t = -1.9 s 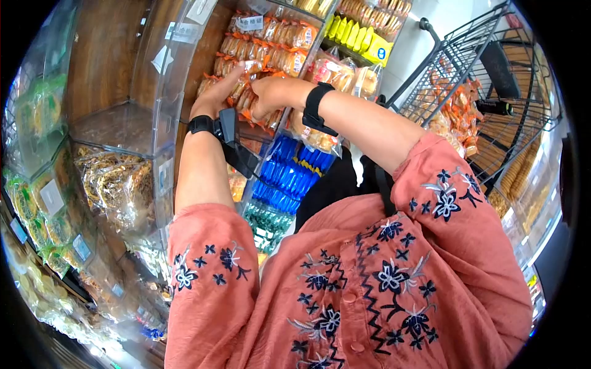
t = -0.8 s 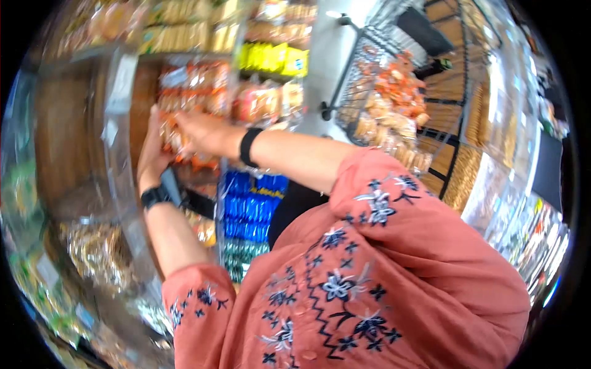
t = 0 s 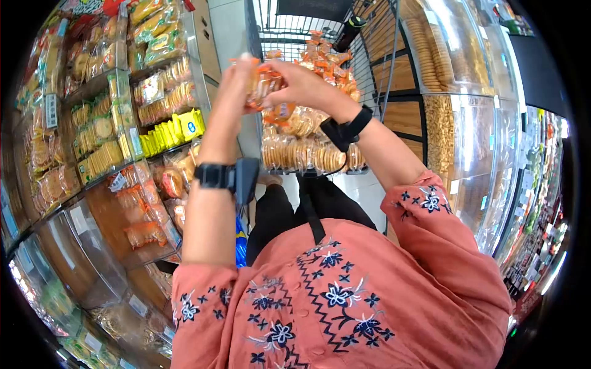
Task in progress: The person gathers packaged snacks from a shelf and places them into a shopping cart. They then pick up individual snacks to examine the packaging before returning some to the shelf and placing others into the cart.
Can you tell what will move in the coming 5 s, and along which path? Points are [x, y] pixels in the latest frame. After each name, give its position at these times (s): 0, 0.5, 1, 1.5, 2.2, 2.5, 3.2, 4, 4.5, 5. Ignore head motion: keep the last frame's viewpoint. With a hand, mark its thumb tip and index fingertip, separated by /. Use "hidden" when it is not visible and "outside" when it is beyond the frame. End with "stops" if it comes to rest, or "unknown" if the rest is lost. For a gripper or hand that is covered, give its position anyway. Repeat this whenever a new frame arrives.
bunch of orange-wrapped biscuit packs: [264, 88] [310, 86] hidden hidden hidden hidden hidden hidden hidden hidden
left hand: [244, 56]/[256, 66] [294, 69]/[292, 74] [143, 193]/[138, 188] [150, 204]/[139, 195] [149, 186]/[146, 187] [148, 188]/[145, 189] [149, 190]/[149, 193] [146, 194]/[147, 189] [146, 195]/[141, 183] [146, 197]/[148, 190]
right hand: [265, 106]/[259, 75] [316, 78]/[320, 68] [249, 91]/[247, 87] [173, 194]/[175, 189] [175, 202]/[179, 201] [179, 197]/[183, 195] [181, 193]/[186, 194] [184, 186]/[189, 188] [190, 182]/[195, 183] [190, 184]/[195, 186]

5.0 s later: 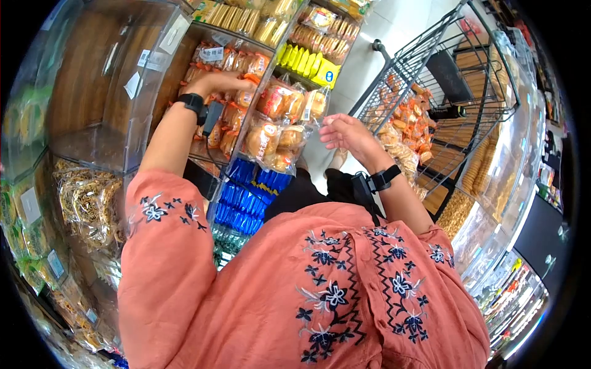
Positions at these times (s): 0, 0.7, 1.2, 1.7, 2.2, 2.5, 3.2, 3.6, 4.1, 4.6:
bunch of orange-wrapped biscuit packs: [244, 92] [241, 93] [241, 90] [235, 82] [255, 52] [383, 61] [430, 132] [424, 129] hidden hidden
bunch of orange-wrapped biscuit packs: [197, 73] [197, 73] [197, 73] [197, 73] [197, 73] [197, 73] [197, 73] [197, 73] [197, 73] [212, 79]
left hand: [254, 90]/[240, 86] [252, 82]/[246, 85] [248, 73]/[247, 76] [231, 64]/[237, 73] [252, 27]/[259, 39] [387, 39]/[379, 49] [445, 123]/[429, 125] [438, 116]/[426, 109] [210, 61]/[195, 67] [203, 68]/[188, 72]
right hand: [329, 119]/[324, 124] [324, 115]/[319, 120] [236, 106]/[255, 90] [233, 84]/[245, 76] [260, 64]/[265, 41] [397, 73]/[393, 58] [436, 134]/[432, 131] [441, 137]/[434, 136] [392, 98]/[380, 92] [240, 80]/[243, 77]

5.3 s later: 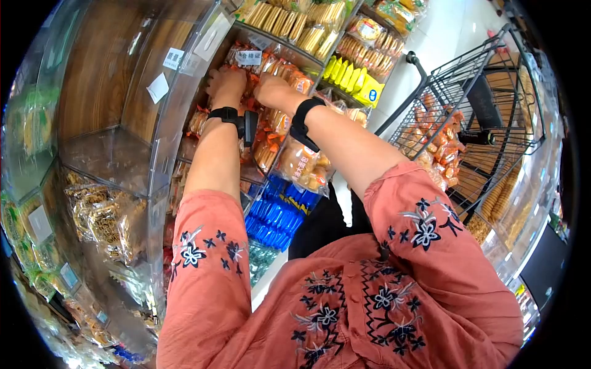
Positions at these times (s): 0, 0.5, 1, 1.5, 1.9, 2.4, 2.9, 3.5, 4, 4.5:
bunch of orange-wrapped biscuit packs: [248, 87] [246, 88] [251, 85] [248, 87] [254, 76] [446, 122] [446, 158] hidden hidden hidden
bunch of orange-wrapped biscuit packs: hidden hidden hidden hidden hidden [265, 112] [265, 112] [250, 107] [240, 104] [242, 103]
left hand: [237, 70]/[223, 71] [240, 70]/[223, 72] [242, 65]/[219, 72] [239, 56]/[219, 68] [268, 37]/[250, 51] [486, 118]/[467, 106] [466, 153]/[449, 146] [329, 86]/[306, 67] [236, 81]/[216, 89] [242, 84]/[217, 91]
right hand: [252, 91]/[258, 87] [246, 88]/[259, 92] [249, 82]/[254, 91] [251, 70]/[259, 72] [283, 67]/[279, 70] [485, 136]/[475, 122] [468, 164]/[463, 161] [481, 149]/[470, 139] [302, 131]/[299, 117] [271, 147]/[279, 144]

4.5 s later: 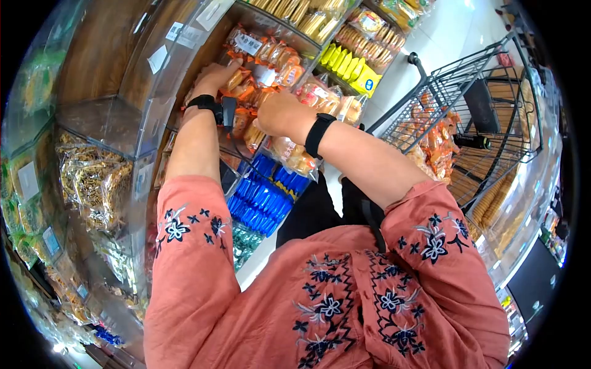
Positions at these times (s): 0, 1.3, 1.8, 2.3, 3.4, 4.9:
bunch of orange-wrapped biscuit packs: [239, 83] [238, 76] [241, 78] [245, 76] [275, 53] [456, 159]
left hand: [241, 63]/[215, 70] [241, 56]/[249, 72] [242, 57]/[252, 74] [248, 57]/[255, 73] [287, 33]/[292, 43] [476, 164]/[467, 152]
right hand: [262, 124]/[271, 122] [245, 99]/[261, 70] [239, 108]/[262, 70] [239, 98]/[259, 71] [267, 87]/[287, 45] [463, 176]/[465, 170]

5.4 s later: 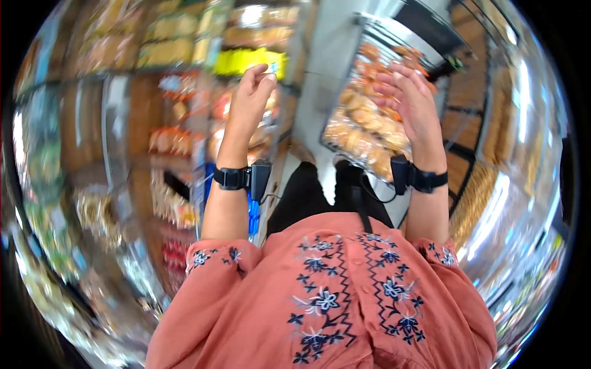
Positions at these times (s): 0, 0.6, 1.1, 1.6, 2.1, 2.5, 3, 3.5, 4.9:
bunch of orange-wrapped biscuit packs: [171, 141] [171, 141] [186, 138] [186, 127] [187, 127] [188, 127] [180, 122] [161, 115] [414, 103]
left hand: [271, 78]/[267, 68] [158, 131]/[147, 135] [166, 129]/[156, 136] [169, 116]/[158, 126] [172, 113]/[163, 127] [167, 111]/[164, 125] [156, 112]/[163, 119] [135, 111]/[145, 111] [427, 92]/[406, 76]
right hand: [398, 75]/[389, 68] [175, 143]/[175, 138] [183, 160]/[186, 158] [181, 130]/[183, 125] [189, 133]/[186, 115] [191, 131]/[192, 117] [181, 127]/[178, 113] [164, 115]/[155, 106] [432, 123]/[437, 106]

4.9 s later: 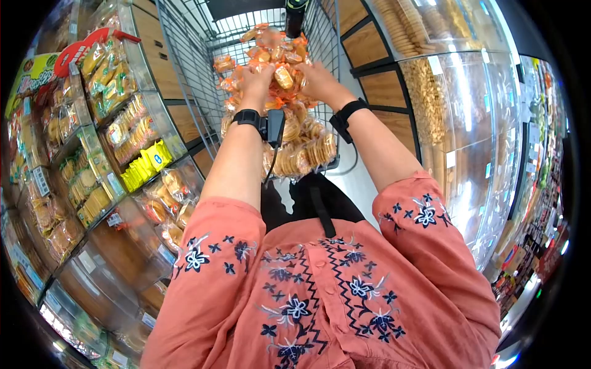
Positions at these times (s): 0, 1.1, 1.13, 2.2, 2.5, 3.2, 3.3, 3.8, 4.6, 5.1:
bunch of orange-wrapped biscuit packs with white label: [120, 218] [120, 218] [120, 218] [122, 217] [125, 218] [133, 224] [132, 225] [133, 229] [123, 235] [116, 253]
left hand: [274, 66]/[251, 67] [104, 227]/[107, 226] [106, 229]/[107, 228] [116, 218]/[110, 222] [118, 217]/[111, 222] [126, 226]/[125, 228] [124, 230]/[127, 229] [123, 236]/[134, 232] [114, 246]/[119, 236] [122, 268]/[119, 257]
right hand: [304, 87]/[296, 67] [191, 218]/[187, 202] [182, 225]/[178, 209] [133, 225]/[123, 210] [131, 221]/[124, 208] [135, 224]/[128, 212] [135, 223]/[127, 212] [135, 222]/[131, 208] [123, 226]/[123, 222] [119, 251]/[110, 242]

